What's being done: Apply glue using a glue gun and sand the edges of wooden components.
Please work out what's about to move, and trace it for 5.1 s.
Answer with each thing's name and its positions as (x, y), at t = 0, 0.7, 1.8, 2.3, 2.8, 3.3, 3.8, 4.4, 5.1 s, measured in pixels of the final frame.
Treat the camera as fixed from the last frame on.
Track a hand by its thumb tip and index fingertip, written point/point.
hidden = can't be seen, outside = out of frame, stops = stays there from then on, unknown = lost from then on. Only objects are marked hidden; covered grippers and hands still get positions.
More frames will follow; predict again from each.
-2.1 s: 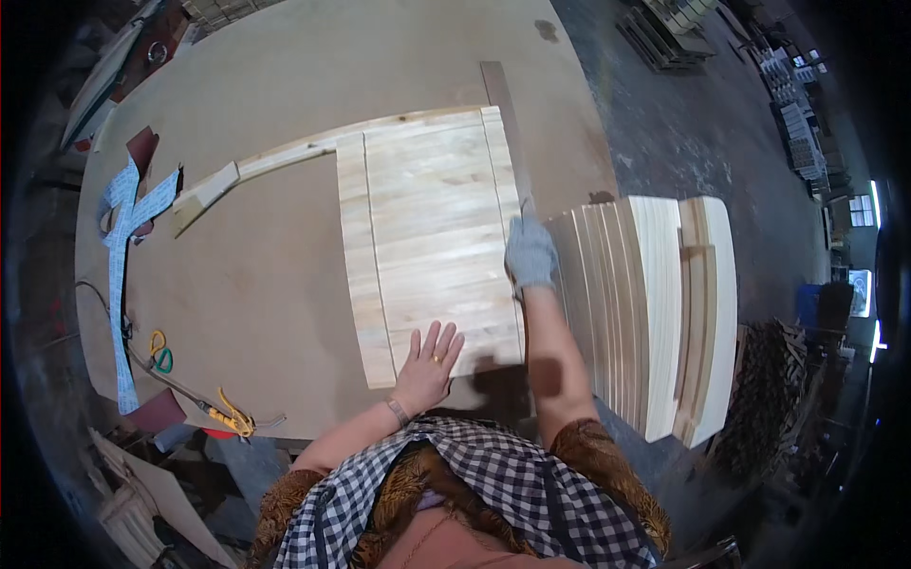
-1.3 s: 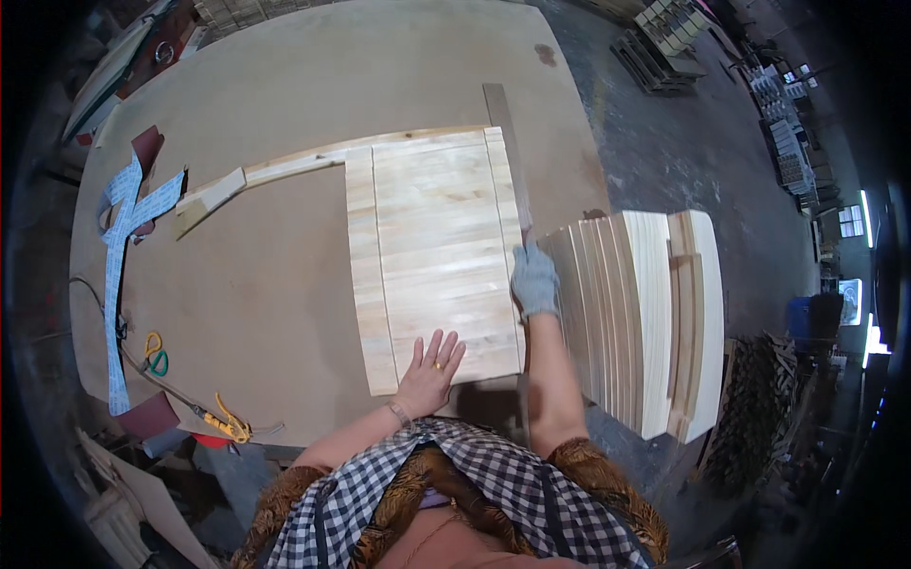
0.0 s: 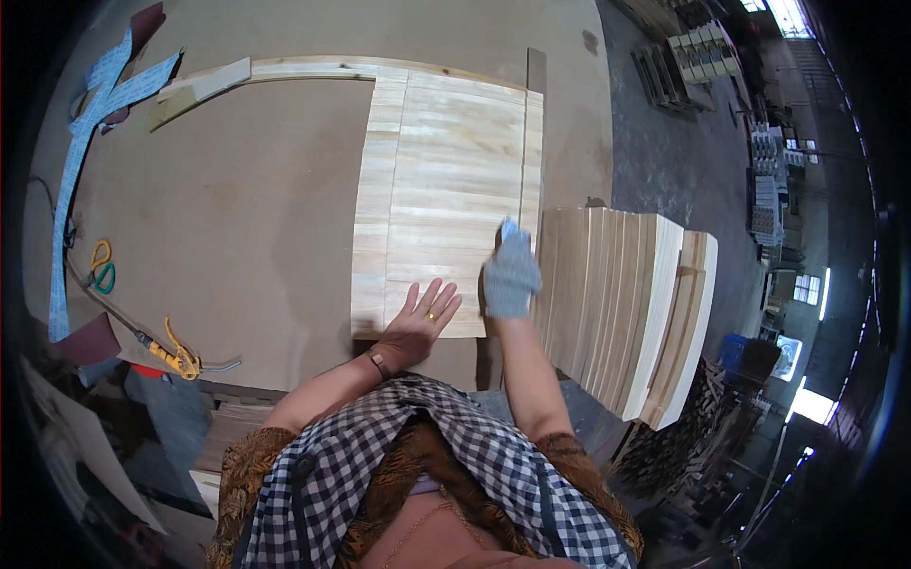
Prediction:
folded piece of sandpaper, maroon with blue backing: (508, 228) (513, 272) (507, 355) (513, 263) (463, 263) (528, 98) (466, 218) (513, 231) (435, 275)
left hand: (434, 327)/(456, 296) (441, 325)/(462, 297) (440, 328)/(463, 297) (439, 329)/(462, 299) (439, 331)/(457, 301) (445, 335)/(460, 303) (443, 328)/(458, 294) (381, 325)/(368, 278) (386, 324)/(366, 273)
right hand: (505, 249)/(512, 231) (506, 291)/(515, 275) (494, 368)/(509, 352) (504, 279)/(512, 258) (461, 282)/(463, 257) (522, 109)/(525, 105) (469, 237)/(471, 215) (503, 253)/(508, 231) (433, 299)/(435, 272)

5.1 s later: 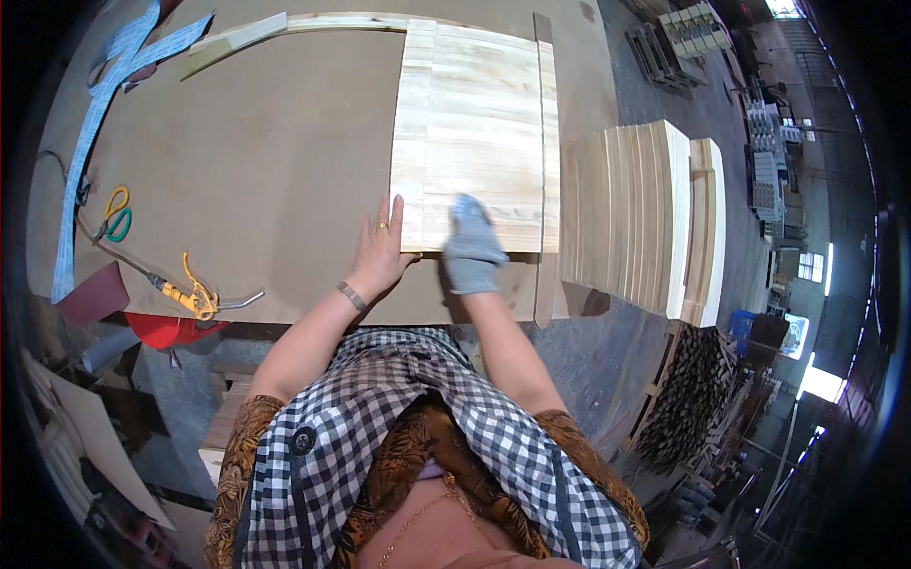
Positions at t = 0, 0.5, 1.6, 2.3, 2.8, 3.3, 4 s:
folded piece of sandpaper, maroon with blue backing: (463, 205) (539, 277) (538, 159) (467, 126) (426, 201) (424, 209) (423, 162)
right hand: (463, 227)/(463, 202) (531, 292)/(538, 276) (528, 174)/(538, 156) (460, 127)/(471, 135) (429, 212)/(431, 199) (425, 220)/(430, 212) (424, 176)/(425, 175)

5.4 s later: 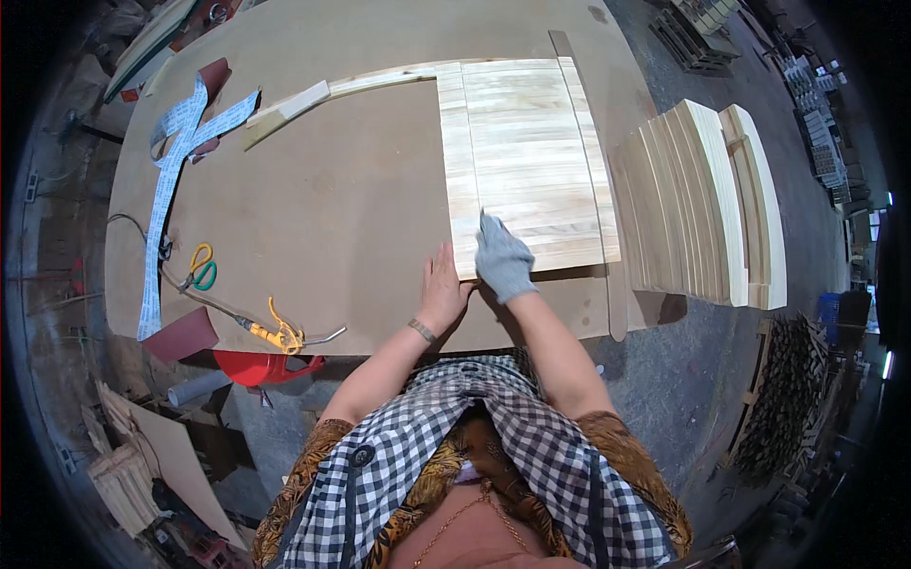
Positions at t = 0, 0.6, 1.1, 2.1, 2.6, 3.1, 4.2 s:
folded piece of sandpaper, maroon with blue backing: (483, 216) (485, 207) (467, 70) (558, 178) (473, 63) (490, 150) (437, 80)
left hand: (472, 282)/(451, 243) (471, 289)/(450, 251) (471, 302)/(459, 267) (473, 295)/(456, 259) (471, 293)/(461, 266) (477, 290)/(464, 253) (553, 244)/(570, 227)
right hand: (484, 242)/(483, 219) (488, 224)/(489, 211) (463, 72)/(471, 77) (551, 187)/(560, 174) (471, 63)/(478, 64) (486, 162)/(491, 153) (440, 77)/(441, 75)

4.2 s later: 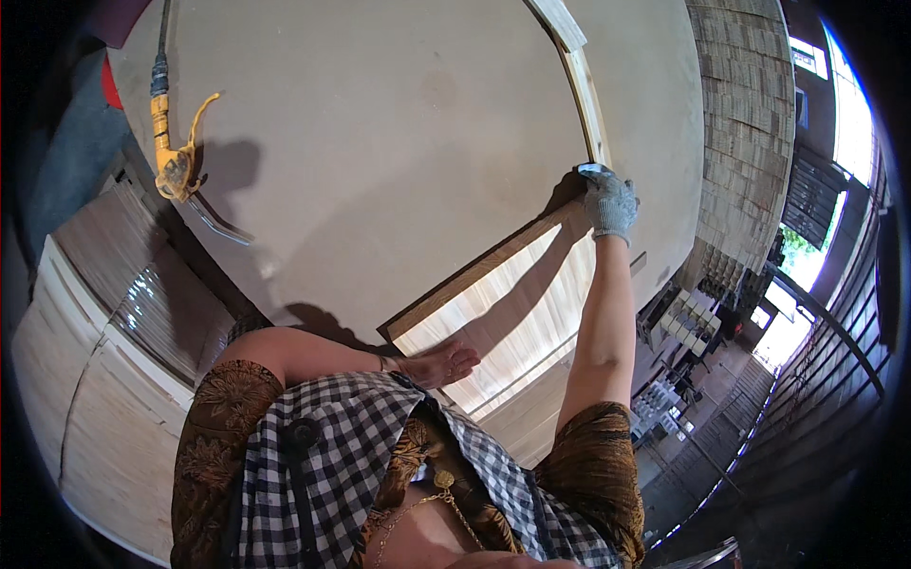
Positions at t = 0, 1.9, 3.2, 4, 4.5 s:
folded piece of sandpaper, maroon with blue backing: (589, 171) (446, 280) (448, 279) (396, 324) (428, 295)
left hand: (460, 354)/(478, 352) (446, 342)/(471, 340) (456, 345)/(476, 348) stops
right hand: (596, 176)/(595, 172) (405, 316)/(406, 303) (447, 308)/(441, 294) (394, 354)/(389, 330) (427, 321)/(416, 304)

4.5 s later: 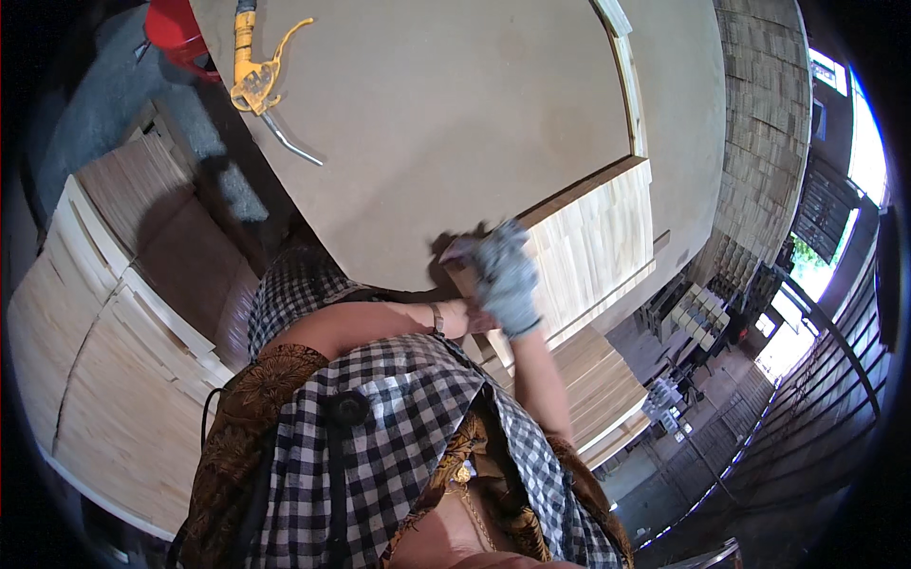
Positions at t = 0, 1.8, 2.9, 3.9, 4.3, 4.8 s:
folded piece of sandpaper, maroon with blue backing: (481, 238) (650, 131) (543, 314) (621, 255) (638, 244) (520, 323)
left hand: (492, 292)/(516, 290) (499, 281)/(512, 290) (455, 293)/(485, 286) (433, 296)/(486, 284) (431, 298)/(483, 287) (448, 297)/(504, 286)
right hand: (479, 264)/(470, 245) (651, 143)/(651, 136) (530, 330)/(539, 323) (612, 255)/(606, 252) (631, 247)/(625, 242) (511, 326)/(515, 321)

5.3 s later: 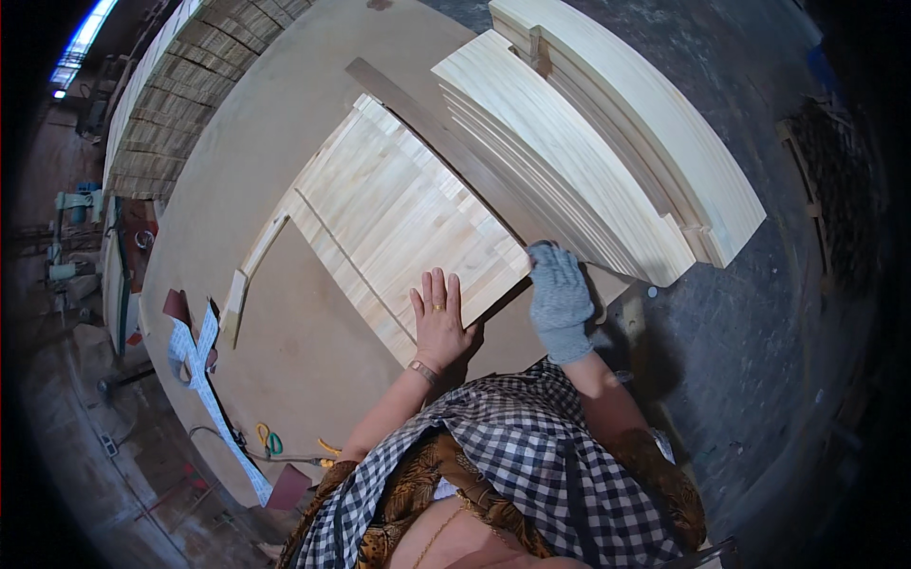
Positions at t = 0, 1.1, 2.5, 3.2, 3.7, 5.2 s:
folded piece of sandpaper, maroon with blue backing: (539, 249) (498, 263) (526, 269) (482, 154) (457, 172) (476, 191)
right hand: (536, 282)/(540, 251) (506, 279)/(501, 264) (535, 277)/(525, 259) (493, 171)/(496, 158) (466, 185)/(462, 172) (472, 196)/(473, 181)

